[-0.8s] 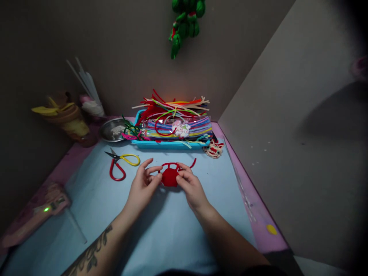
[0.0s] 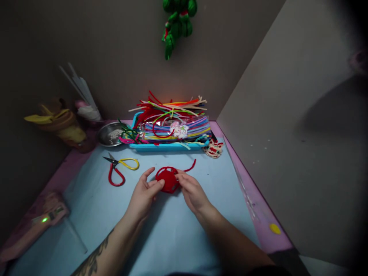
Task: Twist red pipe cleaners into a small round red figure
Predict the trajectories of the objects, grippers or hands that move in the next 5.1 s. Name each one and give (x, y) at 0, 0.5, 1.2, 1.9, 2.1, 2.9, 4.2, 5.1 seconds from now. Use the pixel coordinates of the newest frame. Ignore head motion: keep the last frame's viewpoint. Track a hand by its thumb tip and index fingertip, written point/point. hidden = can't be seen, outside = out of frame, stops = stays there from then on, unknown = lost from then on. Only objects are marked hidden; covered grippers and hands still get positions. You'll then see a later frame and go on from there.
round red pipe cleaner figure: (168, 179) (170, 181) (171, 177) (171, 178) (170, 178) (169, 178) (171, 177) (176, 171)
left hand: (167, 179)/(156, 169) (169, 183)/(158, 169) (168, 181)/(155, 166) (170, 184)/(157, 166) (171, 183)/(157, 167) (167, 179)/(158, 167) (173, 191)/(162, 166) (163, 177)/(151, 165)
right hand: (177, 177)/(173, 179) (173, 183)/(171, 185) (175, 178)/(174, 176) (176, 177)/(173, 176) (174, 179)/(172, 181) (177, 177)/(173, 181) (177, 179)/(178, 183) (178, 175)/(178, 181)

